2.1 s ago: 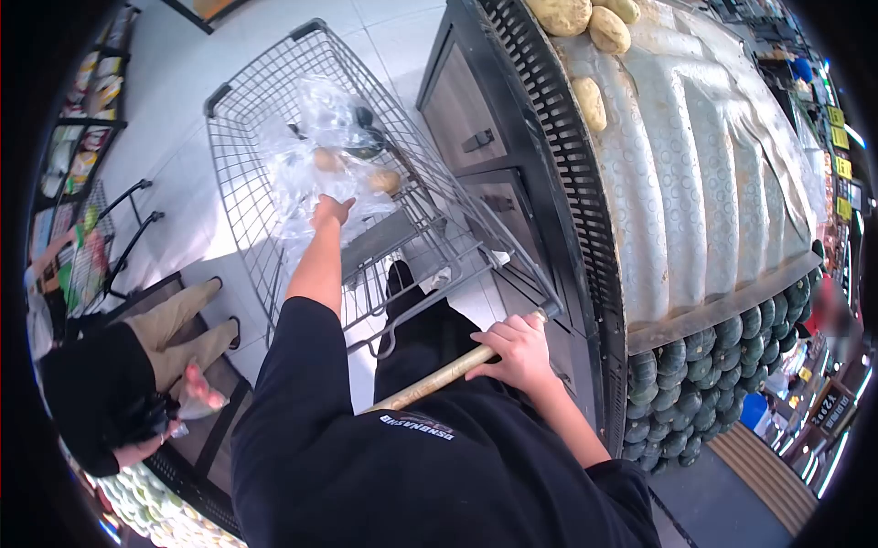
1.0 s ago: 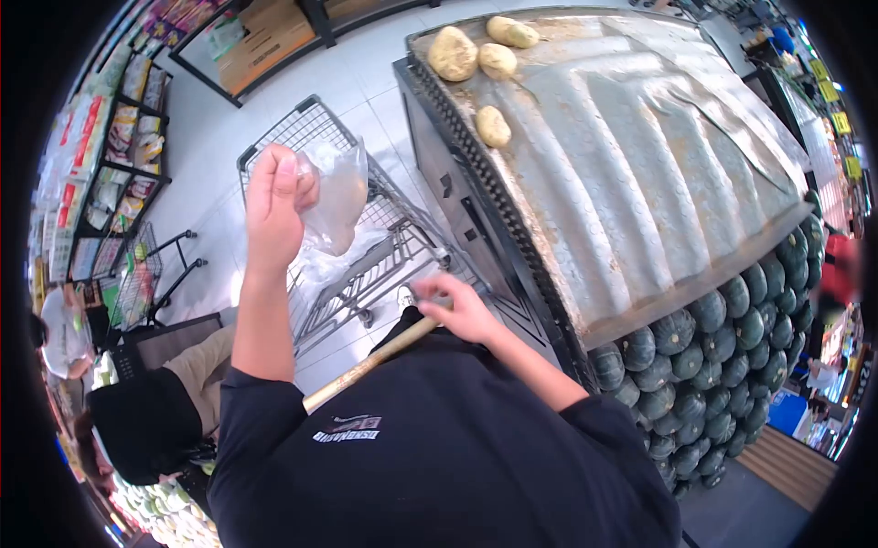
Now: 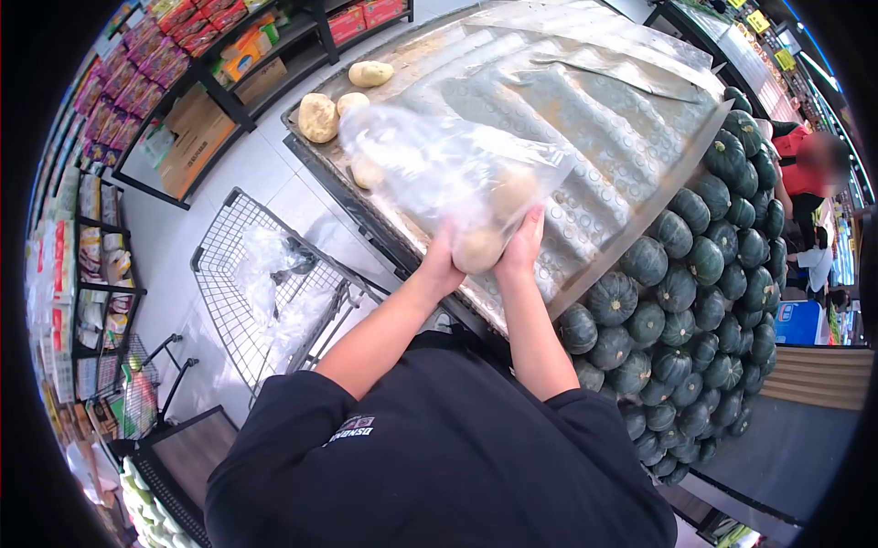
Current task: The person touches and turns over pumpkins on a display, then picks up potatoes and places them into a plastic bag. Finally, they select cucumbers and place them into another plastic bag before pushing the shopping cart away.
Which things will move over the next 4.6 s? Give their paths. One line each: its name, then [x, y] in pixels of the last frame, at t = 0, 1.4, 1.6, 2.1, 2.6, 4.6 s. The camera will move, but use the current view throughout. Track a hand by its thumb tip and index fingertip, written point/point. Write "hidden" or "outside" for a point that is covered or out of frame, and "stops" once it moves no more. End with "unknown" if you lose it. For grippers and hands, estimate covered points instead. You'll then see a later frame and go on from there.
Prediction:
clear plastic bag: [453, 171] [462, 170] [475, 148] [469, 108] [284, 255] [277, 298]
round yellow potato: [512, 189] [401, 201] [408, 213] stops
oblong yellow potato: [477, 249] [453, 240] [444, 235] [425, 233] [419, 230] [456, 254]
left hand: [445, 208]/[480, 209] [474, 263]/[449, 212] [462, 256]/[438, 214] [443, 250]/[403, 205] [276, 286]/[272, 279] [384, 193]/[377, 152]
right hand: [548, 206]/[523, 187] [499, 142]/[505, 156] [541, 117]/[540, 133] [588, 39]/[560, 58] [354, 270]/[349, 250] [448, 270]/[475, 239]

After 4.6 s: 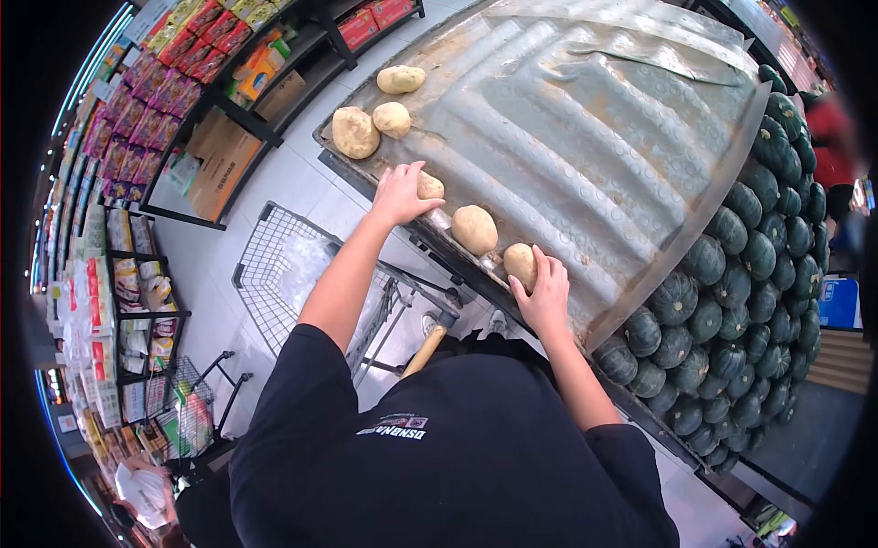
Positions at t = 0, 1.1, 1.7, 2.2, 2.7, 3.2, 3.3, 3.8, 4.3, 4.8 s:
wire shopping cart with gold handle: [322, 288] [304, 338] [256, 352] [223, 305] [214, 220] [206, 175] [209, 168] [202, 134] [230, 95] [258, 66]
left hand: [436, 205]/[423, 162] [332, 438]/[318, 442] [304, 415]/[296, 415] [256, 364]/[261, 371] [222, 309]/[226, 315] [204, 253]/[207, 258] [208, 245]/[208, 251] [210, 185]/[205, 184] [228, 145]/[225, 139] [246, 106]/[246, 105]
right hand: [512, 282]/[537, 247] [416, 321]/[407, 281] [394, 310]/[395, 274] [341, 276]/[337, 269] [309, 246]/[320, 206] [280, 207]/[292, 179] [275, 206]/[285, 174] [284, 180]/[293, 150] [284, 153]/[292, 134] [282, 131]/[288, 123]

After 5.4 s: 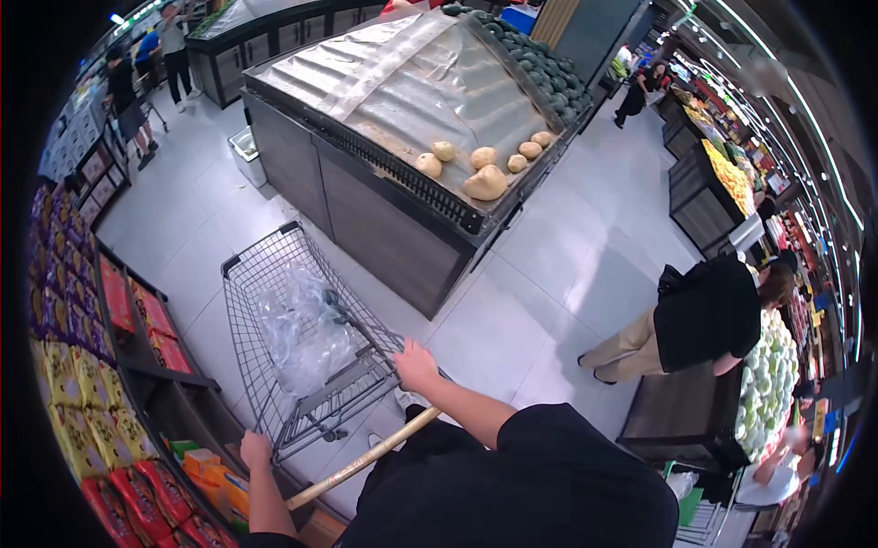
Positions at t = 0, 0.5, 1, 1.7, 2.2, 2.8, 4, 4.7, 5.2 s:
wire shopping cart with gold handle: [316, 349] [343, 369] [403, 420] [468, 459] [505, 453] [534, 390] [587, 273] [594, 229] [597, 196]
left hand: [263, 435]/[253, 437] [284, 444]/[273, 443] [319, 476]/[313, 479] [374, 491]/[365, 494] [421, 473]/[405, 469] [449, 414]/[431, 398] [529, 271]/[521, 261] [544, 240]/[543, 228] [560, 205]/[557, 200]
right hand: [407, 377]/[402, 362] [443, 410]/[439, 397] [492, 475]/[497, 461] [530, 521]/[540, 498] [559, 500]/[558, 504] [576, 453]/[578, 458] [617, 343]/[619, 346] [614, 289]/[611, 285] [616, 253]/[622, 254]

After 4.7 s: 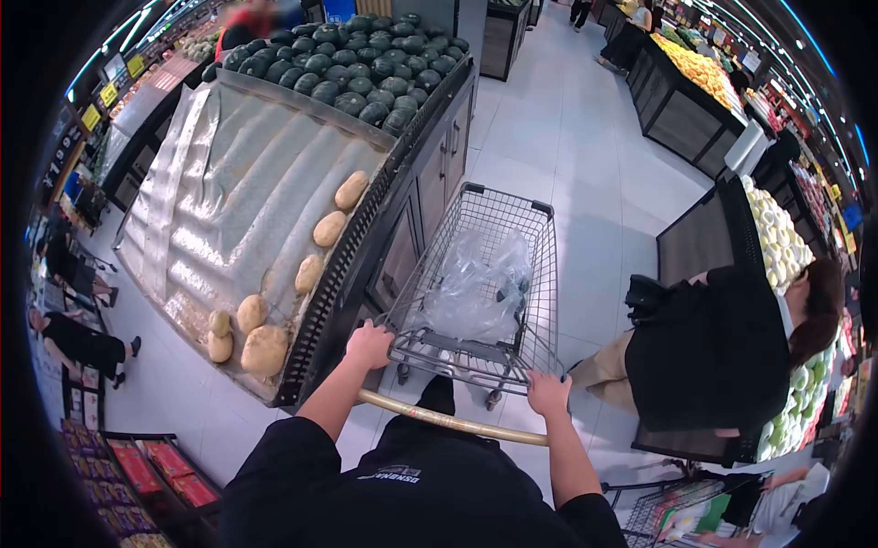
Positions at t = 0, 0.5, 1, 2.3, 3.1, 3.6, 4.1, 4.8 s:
wire shopping cart with gold handle: [480, 299] [484, 223] [502, 185] [526, 104] [535, 78] [542, 66] [542, 57] [546, 38]
left hand: [390, 364]/[389, 340] [413, 282]/[411, 270] [441, 228]/[438, 215] [485, 129]/[488, 125] [498, 91]/[503, 90] [503, 75]/[507, 76] [509, 65]/[512, 66] [520, 43]/[521, 44]
right hand: [532, 386]/[531, 373] [530, 322]/[549, 307] [549, 246]/[558, 255] [559, 140]/[565, 144] [561, 105]/[567, 111] [560, 85]/[565, 92] [560, 73]/[565, 80] [565, 52]/[569, 59]

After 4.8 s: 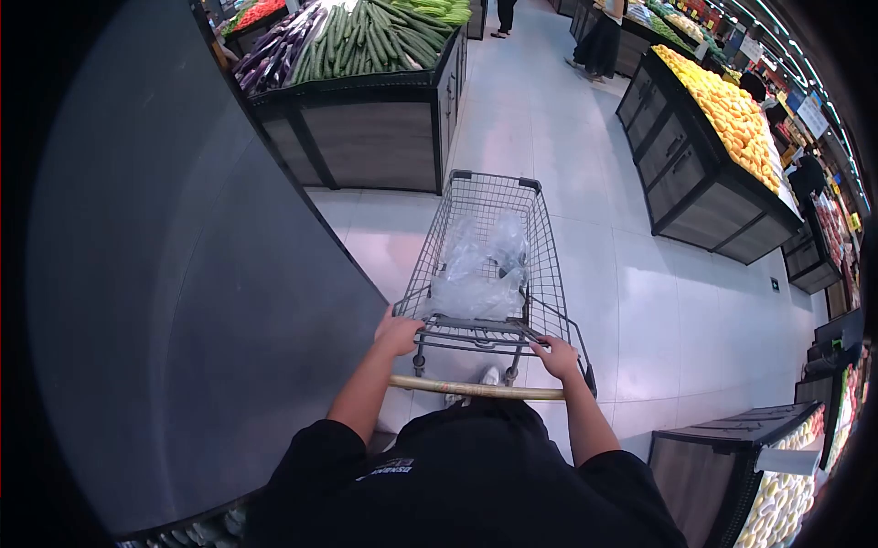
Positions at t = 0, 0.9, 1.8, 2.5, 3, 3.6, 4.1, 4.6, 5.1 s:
wire shopping cart with gold handle: [483, 274] [493, 188] [500, 135] [496, 109] [501, 91] [494, 90] [493, 83] [496, 68] [496, 63]
left hand: [414, 342]/[421, 331] [431, 229]/[440, 222] [459, 158]/[463, 152] [460, 122]/[465, 119] [474, 89]/[475, 85] outside outside [474, 62]/[472, 63] [480, 61]/[476, 62]
right hand: [529, 345]/[539, 341] [531, 226]/[539, 229] [540, 154]/[550, 154] [532, 122]/[542, 126] [530, 103]/[538, 108] [528, 90]/[533, 94] [528, 79]/[533, 84] [530, 77]/[535, 81] [526, 67]/[531, 71]

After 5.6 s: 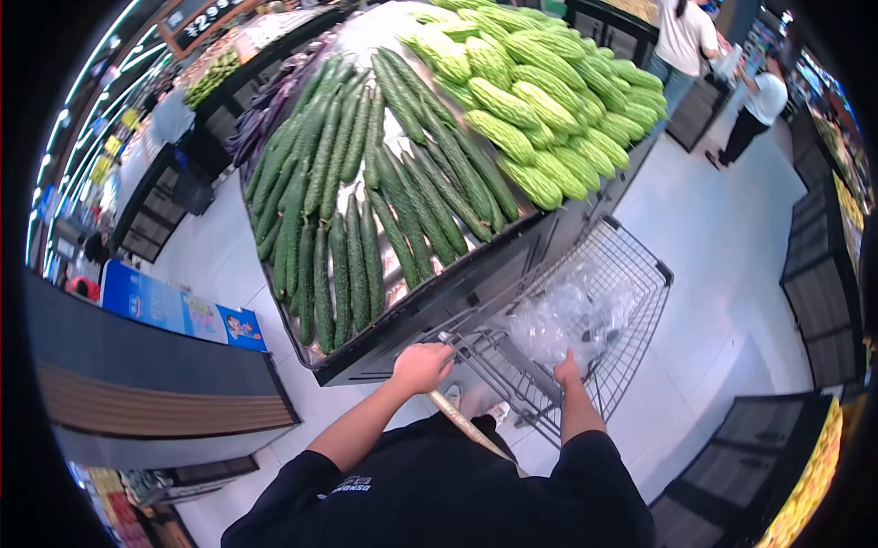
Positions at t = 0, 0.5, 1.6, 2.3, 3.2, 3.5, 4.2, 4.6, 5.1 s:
clear plastic bag: [551, 329] [555, 318] [524, 353] [490, 340] [448, 367] [462, 388] [469, 375] [476, 353] [478, 344]
left hand: [450, 364]/[450, 355] [459, 352]/[457, 340] [445, 381]/[449, 361] [397, 356]/[395, 361] [356, 400]/[367, 405] [367, 349]/[373, 353] [439, 357]/[441, 354] [465, 330]/[467, 328] [461, 333]/[458, 327]
right hand: [556, 367]/[569, 348] [558, 352]/[562, 346] [600, 351]/[597, 341] [504, 361]/[498, 347] [372, 357]/[368, 323] [388, 405]/[378, 397] [487, 380]/[491, 380] [500, 363]/[503, 364] [512, 352]/[517, 342]

